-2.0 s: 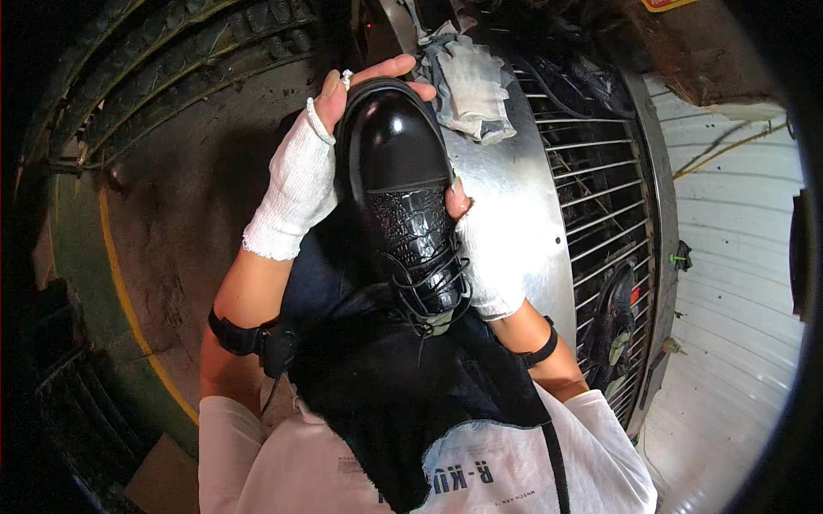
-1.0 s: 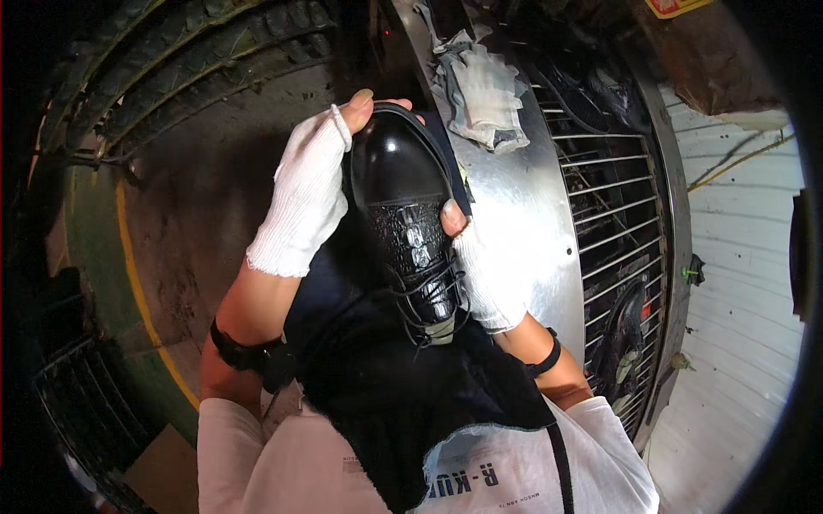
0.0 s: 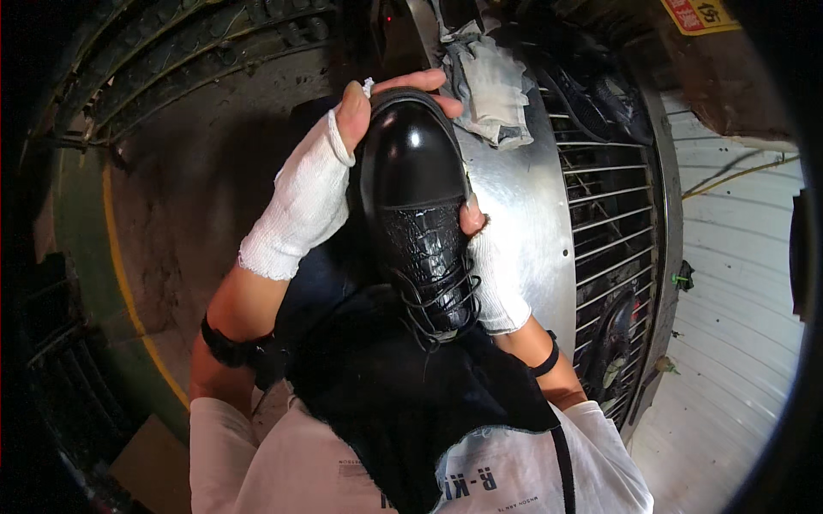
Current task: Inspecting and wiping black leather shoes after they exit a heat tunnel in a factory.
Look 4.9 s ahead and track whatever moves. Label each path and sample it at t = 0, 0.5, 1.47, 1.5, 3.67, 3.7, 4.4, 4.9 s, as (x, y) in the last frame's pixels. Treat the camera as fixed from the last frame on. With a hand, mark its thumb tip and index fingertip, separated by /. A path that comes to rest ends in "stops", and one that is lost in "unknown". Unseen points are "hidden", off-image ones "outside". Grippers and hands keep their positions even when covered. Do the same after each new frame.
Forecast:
black leather shoe: (419, 216) (420, 239) (447, 236) (443, 235) (409, 265) (415, 265) (385, 271) (383, 182)
left hand: (344, 77)/(433, 76) (437, 270)/(399, 108) (401, 193)/(414, 156) (396, 200)/(410, 161) (341, 225)/(344, 179) (363, 233)/(337, 177) (341, 141)/(382, 84) (343, 142)/(350, 104)
right hand: (464, 192)/(415, 197) (455, 218)/(414, 243) (435, 275)/(444, 178) (431, 275)/(444, 179) (412, 284)/(456, 141) (406, 277)/(462, 112) (455, 225)/(385, 221) (419, 194)/(404, 187)

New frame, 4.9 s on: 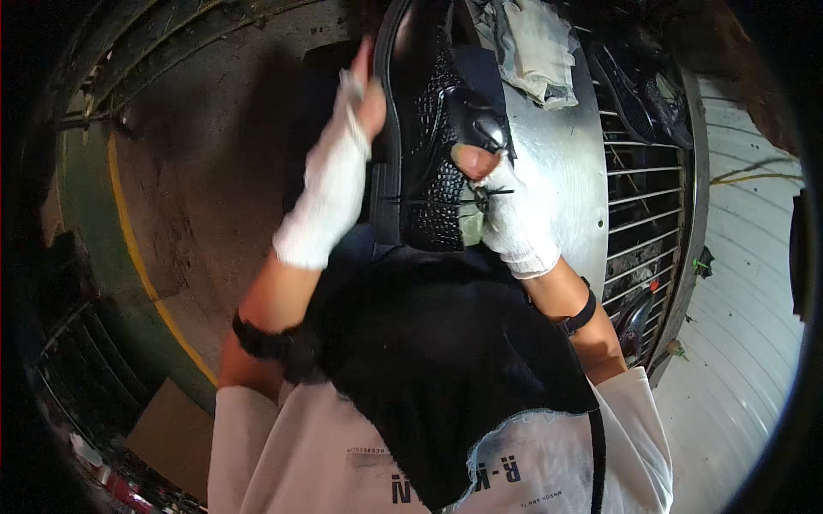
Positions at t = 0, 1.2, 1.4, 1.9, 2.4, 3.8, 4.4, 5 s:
black leather shoe: (431, 135) (364, 113) (349, 87) (677, 236) (661, 339) stops
black leather shoe: (662, 100) (662, 100) (662, 100) (662, 100) (662, 100) (653, 125) (639, 191) (461, 197)
black rubber sole: hidden (639, 103) (639, 103) (639, 103) (639, 103) (427, 145) (444, 146) (430, 153)
left hand: (378, 85)/(382, 45) (294, 209)/(428, 102) (231, 119)/(303, 44) (446, 154)/(459, 144) (421, 141)/(428, 146) (434, 160)/(435, 158) (429, 135)/(428, 102) (405, 90)/(448, 51)
right hand: (465, 150)/(444, 141) (526, 181)/(512, 122) (477, 162)/(438, 91) (647, 236)/(647, 226) (608, 148)/(611, 140) (649, 136)/(666, 116) (635, 213)/(661, 190) (519, 208)/(461, 177)

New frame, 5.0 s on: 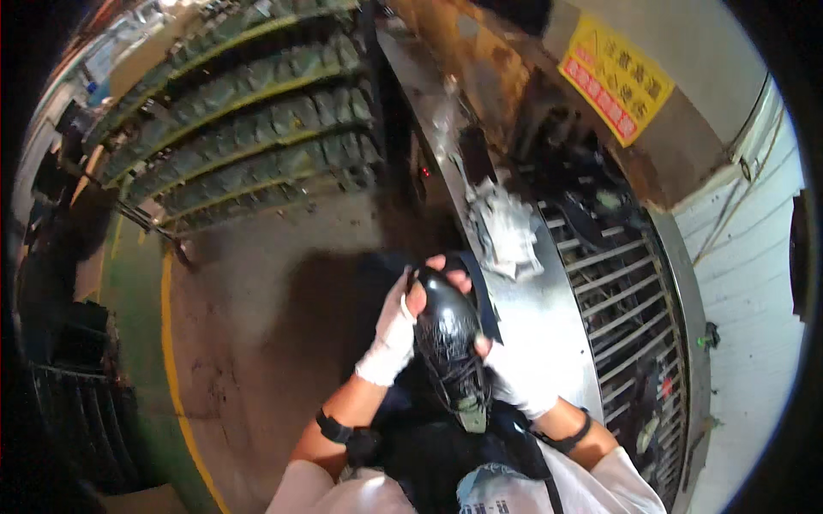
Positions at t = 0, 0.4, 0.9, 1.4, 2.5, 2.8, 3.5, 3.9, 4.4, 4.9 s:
black leather shoe: (450, 341) (499, 319) (445, 331) (448, 334) (432, 342) (494, 334) (464, 380) (468, 422) (467, 345) (419, 349)
black rubber sole: (444, 326) (438, 331) (400, 307) (411, 324) (428, 283) (443, 324) (425, 375) (429, 420) (435, 374) (437, 297)
left hand: (416, 289)/(439, 262) (451, 272)/(445, 257) (394, 234)/(440, 229) (400, 248)/(450, 242) (391, 368)/(364, 265) (461, 313)/(454, 275) (444, 401)/(437, 330) (441, 352)/(449, 377) (395, 315)/(425, 318) (356, 300)/(421, 303)
right hand: (482, 340)/(453, 332) (526, 312)/(508, 314) (479, 311)/(445, 316) (478, 315)/(446, 320) (515, 337)/(501, 339) (492, 355)/(485, 299) (451, 414)/(459, 344) (454, 455)/(468, 382) (499, 275)/(455, 313) (449, 401)/(451, 346)

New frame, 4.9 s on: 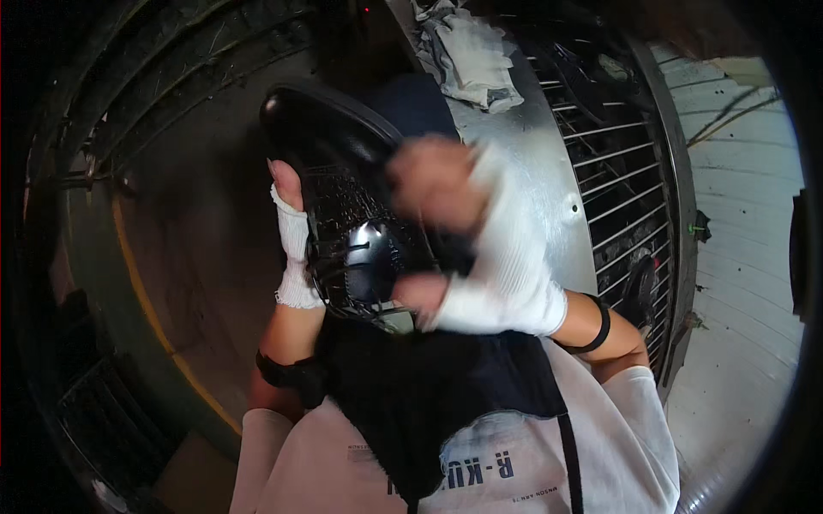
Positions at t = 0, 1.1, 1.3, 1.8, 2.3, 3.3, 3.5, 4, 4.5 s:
black leather shoe: (354, 212) (410, 214) (421, 218) (399, 159) (408, 141) (650, 333) hidden hidden hidden
black rubber sole: (383, 139) (348, 232) (367, 246) (352, 152) (373, 134) hidden hidden hidden hidden
black leather shoe: (612, 72) (612, 72) (612, 72) (612, 72) (612, 72) (612, 72) (612, 72) (612, 72) (653, 51)
black rubber sole: (579, 85) (579, 85) (579, 85) (579, 85) (579, 85) (575, 64) (640, 135) (433, 148) (434, 123)
left hand: (265, 161)/(356, 145) (316, 69)/(352, 51) (330, 133)/(328, 89) (351, 172)/(355, 159) (362, 154)/(372, 142) (391, 159)/(403, 159) (443, 161)/(447, 140) (384, 179)/(389, 167) (387, 177)/(386, 164)
right hand: (404, 295)/(394, 200) (400, 173)/(367, 156) (464, 240)/(433, 218) (410, 151)/(397, 154) (439, 135)/(418, 125) (569, 103)/(573, 120) (589, 74)/(570, 117) (612, 91)/(601, 104) (621, 88)/(614, 91)

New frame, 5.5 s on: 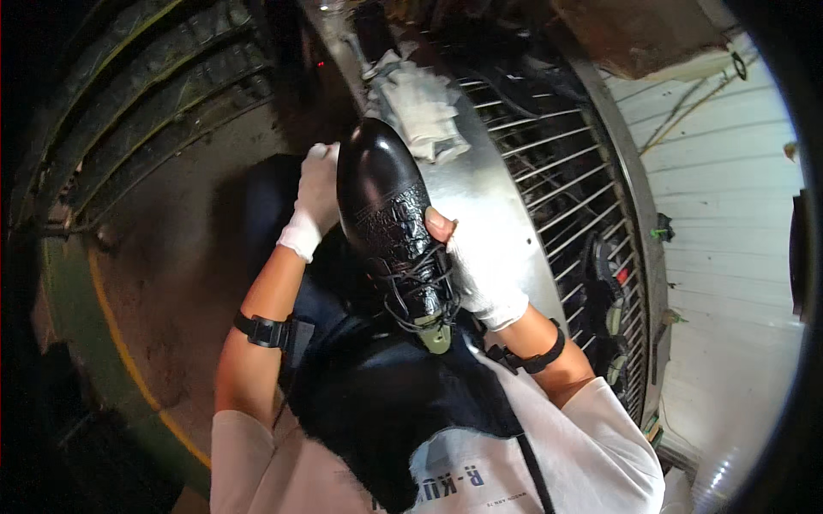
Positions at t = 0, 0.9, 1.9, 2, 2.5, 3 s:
black leather shoe: (395, 231) (341, 239) (308, 261) (309, 263) (411, 235) (380, 268)
black rubber sole: (337, 251) (285, 222) (296, 200) (299, 199) (360, 240) (338, 257)
left hand: (358, 159)/(341, 131) (259, 137)/(325, 117) (275, 295)/(219, 170) (266, 295)/(210, 170) (373, 217)/(373, 163) (353, 286)/(340, 212)
right hand: (439, 203)/(405, 224) (383, 214)/(352, 228) (414, 250)/(385, 252) (423, 250)/(392, 260) (411, 265)/(391, 187) (384, 311)/(368, 218)

